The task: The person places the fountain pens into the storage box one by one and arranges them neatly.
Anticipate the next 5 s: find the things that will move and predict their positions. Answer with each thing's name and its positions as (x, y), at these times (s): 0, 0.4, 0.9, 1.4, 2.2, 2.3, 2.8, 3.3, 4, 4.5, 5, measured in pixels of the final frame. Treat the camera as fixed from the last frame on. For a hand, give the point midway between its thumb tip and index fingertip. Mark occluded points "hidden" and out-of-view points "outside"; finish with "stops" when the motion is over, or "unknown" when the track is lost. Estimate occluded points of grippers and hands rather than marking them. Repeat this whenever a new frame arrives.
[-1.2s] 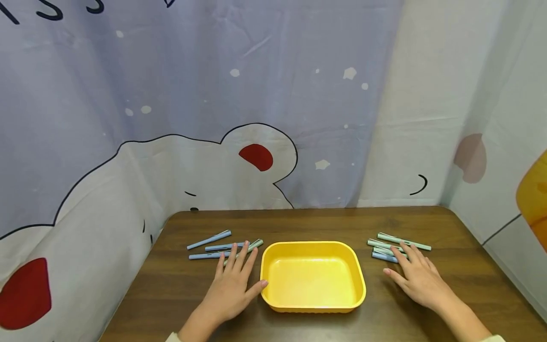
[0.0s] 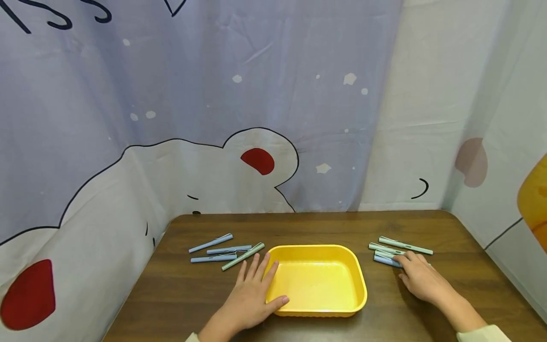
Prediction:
blue fountain pen: (399, 265) (399, 266) (399, 270) (396, 270) (380, 269) (377, 270) (355, 263) (332, 269) (309, 276) (297, 279) (289, 281)
right hand: (390, 265) (389, 266) (396, 270) (388, 267) (370, 259) (367, 259) (347, 253) (323, 258) (302, 266) (290, 270) (281, 275)

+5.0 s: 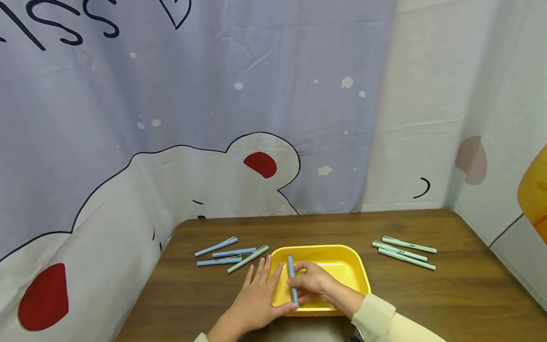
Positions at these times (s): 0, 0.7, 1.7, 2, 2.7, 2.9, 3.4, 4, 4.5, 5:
right hand: (286, 276) (282, 281) (294, 279) (305, 274) (335, 266) (346, 261) (371, 254) (385, 254) (389, 257) (390, 257)

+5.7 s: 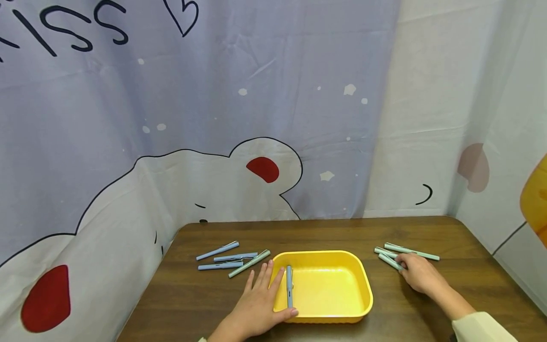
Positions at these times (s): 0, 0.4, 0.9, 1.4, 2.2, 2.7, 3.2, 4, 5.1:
mint green fountain pen: (403, 270) (400, 270) (397, 268) (387, 267) (368, 269) (353, 272) (339, 275) (323, 283) (306, 285)
right hand: (392, 264) (392, 266) (384, 261) (374, 257) (358, 255) (343, 259) (330, 264) (316, 272) (300, 278)

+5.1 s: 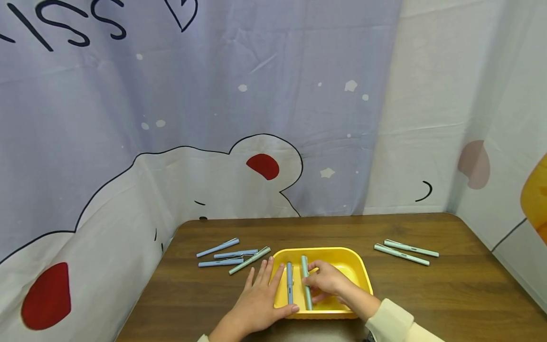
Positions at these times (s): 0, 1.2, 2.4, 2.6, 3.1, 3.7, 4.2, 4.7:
right hand: (301, 275) (292, 279) (308, 268) (314, 262) (332, 252) (354, 246) (367, 245) (377, 247)

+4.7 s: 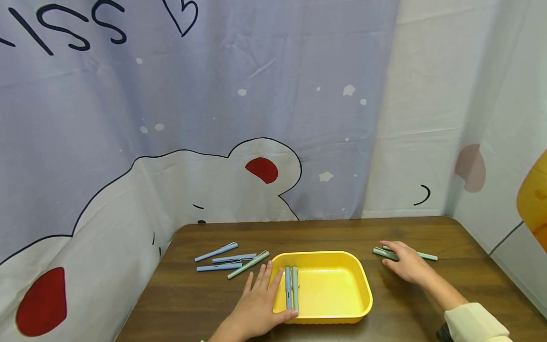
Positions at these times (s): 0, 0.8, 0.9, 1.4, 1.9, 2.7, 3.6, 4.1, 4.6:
mint green fountain pen: (397, 257) (397, 257) (399, 259) (395, 261) (391, 266) (383, 272) (363, 274) (346, 277) (333, 281)
right hand: (376, 250) (385, 255) (384, 255) (383, 256) (383, 262) (372, 264) (353, 264) (338, 267) (327, 271)

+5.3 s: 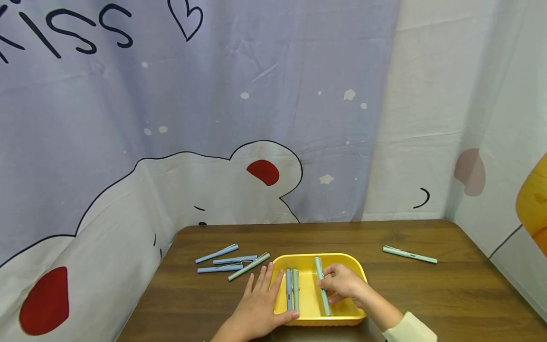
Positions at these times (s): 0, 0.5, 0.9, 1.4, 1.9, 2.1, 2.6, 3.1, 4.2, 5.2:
mint green fountain pen: (323, 287) (316, 288) (312, 290) (306, 292) stops
right hand: (316, 278) (311, 282) (307, 285) (302, 288) (299, 287) (298, 287) (304, 286) (319, 277) (359, 258) (383, 253)

